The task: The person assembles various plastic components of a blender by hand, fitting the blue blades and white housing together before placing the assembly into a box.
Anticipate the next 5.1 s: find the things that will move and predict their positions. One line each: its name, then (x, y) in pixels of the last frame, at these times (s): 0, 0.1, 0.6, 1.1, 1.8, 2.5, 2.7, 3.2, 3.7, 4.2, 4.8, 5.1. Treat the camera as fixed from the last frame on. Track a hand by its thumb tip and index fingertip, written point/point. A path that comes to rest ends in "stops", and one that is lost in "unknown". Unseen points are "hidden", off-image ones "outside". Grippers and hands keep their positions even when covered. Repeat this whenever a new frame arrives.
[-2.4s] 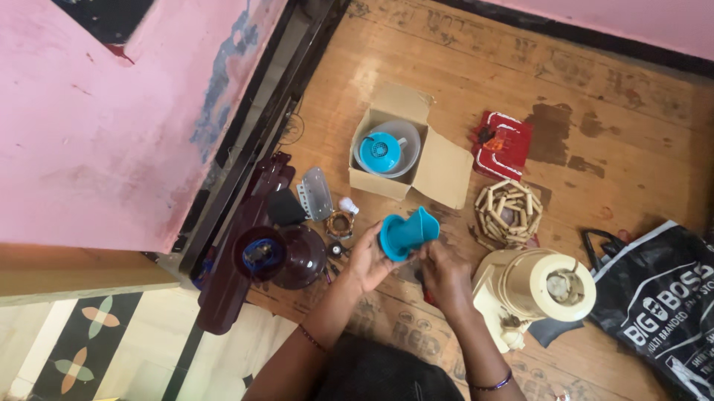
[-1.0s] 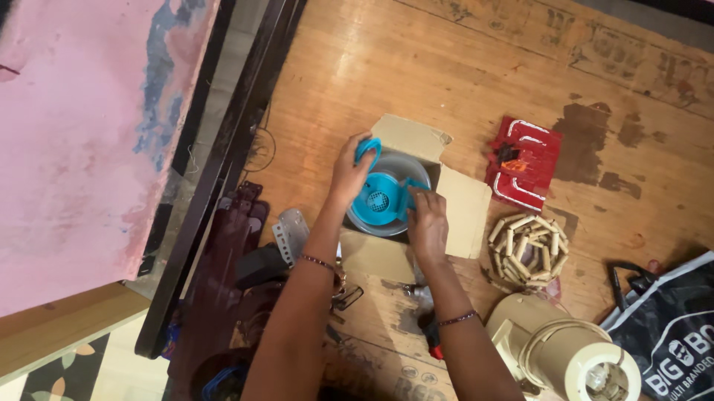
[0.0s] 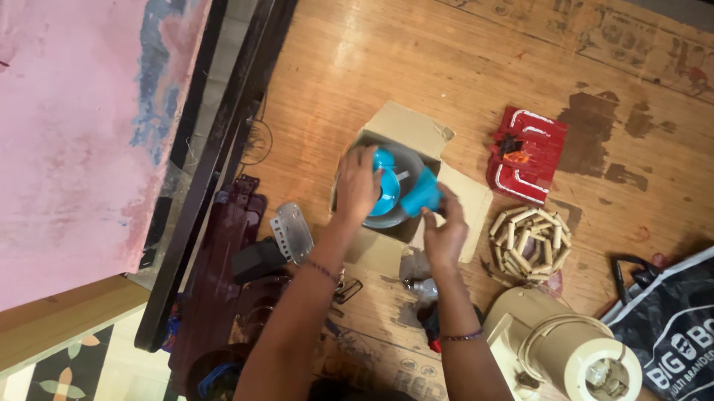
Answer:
blue plastic funnel spout: (423, 194) (434, 191) (425, 204) (433, 205) (406, 187) (405, 185) (413, 188) (408, 186) (414, 191) (402, 188) (401, 198) (399, 201)
round blue strainer lid: (380, 192) (378, 186) (376, 186) (375, 190) (369, 179) stops
open cardboard box: (392, 192) (392, 192) (392, 192) (392, 192) (392, 192) (392, 192) (392, 192) (392, 192) (384, 179) (390, 181) (384, 182) (384, 182)
left hand: (381, 171)/(376, 145) (388, 192)/(369, 159) (381, 214)/(388, 174) (394, 214)/(378, 166) (400, 181)/(395, 163) (398, 204)/(416, 191) (407, 208)/(420, 197) (398, 210)/(401, 210) (381, 231)/(384, 222) (385, 226)/(384, 213) (389, 212)/(387, 196) (391, 211)/(386, 192)
right hand: (422, 211)/(436, 184) (433, 208)/(455, 184) (420, 208)/(435, 190) (459, 206)/(447, 193) (407, 203)/(421, 187) (407, 224)/(407, 206) (408, 227)/(405, 215) (408, 215)/(420, 183) (416, 187)/(427, 169) (391, 197)/(405, 177) (395, 225)/(410, 201) (405, 227)/(411, 201)

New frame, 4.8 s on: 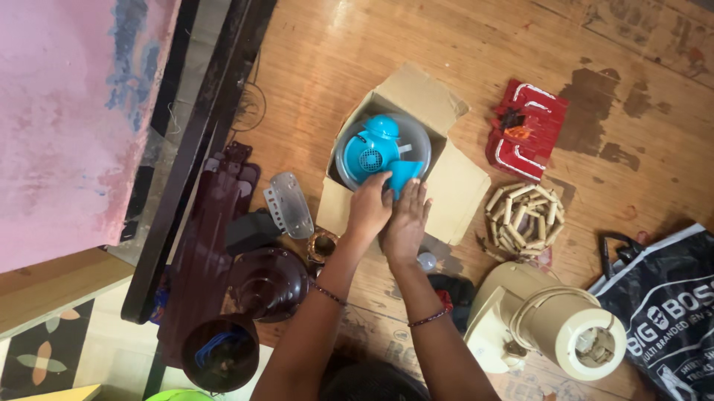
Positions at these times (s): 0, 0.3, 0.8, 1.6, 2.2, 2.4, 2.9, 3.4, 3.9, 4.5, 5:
left hand: (391, 189)/(390, 173) (393, 188)/(389, 169) (397, 191)/(402, 161) (400, 183)/(401, 166) (362, 177)/(360, 155) (363, 190)/(342, 155) (360, 191)/(346, 166) (358, 184)/(350, 161) (382, 169)/(384, 147) stops
right hand: (396, 204)/(414, 179) (407, 207)/(414, 179) (402, 194)/(410, 173) (414, 191)/(424, 186) (423, 178)/(426, 146) (411, 185)/(404, 156) (409, 201)/(402, 172) (409, 202)/(404, 177) (399, 205)/(399, 175) (409, 192)/(414, 163) (410, 213)/(405, 192)

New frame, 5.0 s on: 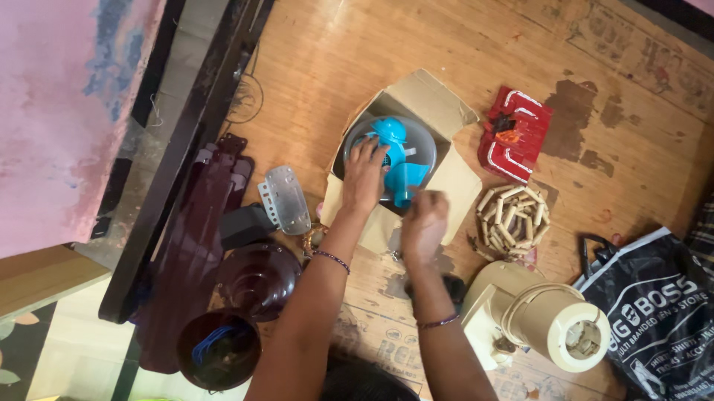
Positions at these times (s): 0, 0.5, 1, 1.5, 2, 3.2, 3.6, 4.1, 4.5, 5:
blue plastic funnel spout: (405, 180) (421, 171) (423, 177) (408, 181) (400, 188) (389, 199) (387, 201) (395, 199) (390, 194) (391, 200)
round blue strainer lid: (376, 156) (377, 152) (375, 141) stops
translucent plastic bowl: (389, 157) (391, 154) (391, 143) (390, 139) (387, 138) (389, 145) stops
left hand: (387, 169)/(387, 145) (400, 191)/(395, 138) (391, 184)/(404, 138) (384, 164)/(397, 140) (373, 174)/(391, 143) (375, 178)/(395, 145) (370, 180)/(394, 148) (369, 182)/(396, 146) (374, 157)/(394, 145) (374, 175)/(399, 145)
right hand: (414, 209)/(410, 187) (413, 186)/(441, 167) (419, 191)/(430, 176) (395, 179)/(413, 170) (403, 202)/(412, 197) (402, 216)/(386, 186) (405, 207)/(388, 191) (431, 195)/(418, 178) (369, 226)/(382, 207) (391, 232)/(402, 200)

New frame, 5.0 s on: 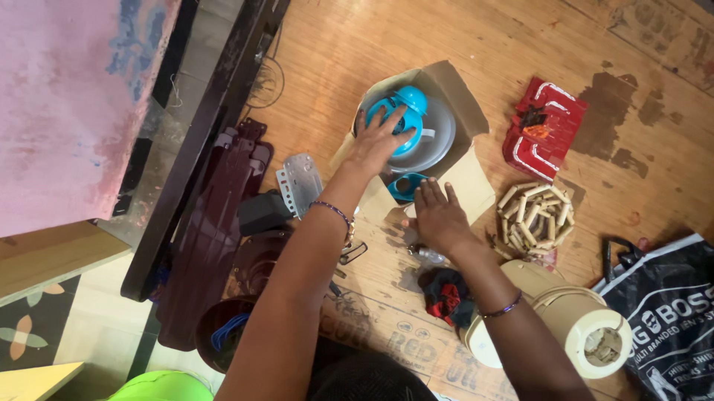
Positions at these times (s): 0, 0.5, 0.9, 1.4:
left hand: (390, 161)/(417, 131) (392, 144)/(413, 132) (388, 160)/(412, 136) (387, 167)/(412, 140)
right hand: (405, 220)/(418, 187) (411, 213)/(403, 195) (418, 199)/(411, 183) (402, 200)/(391, 182)

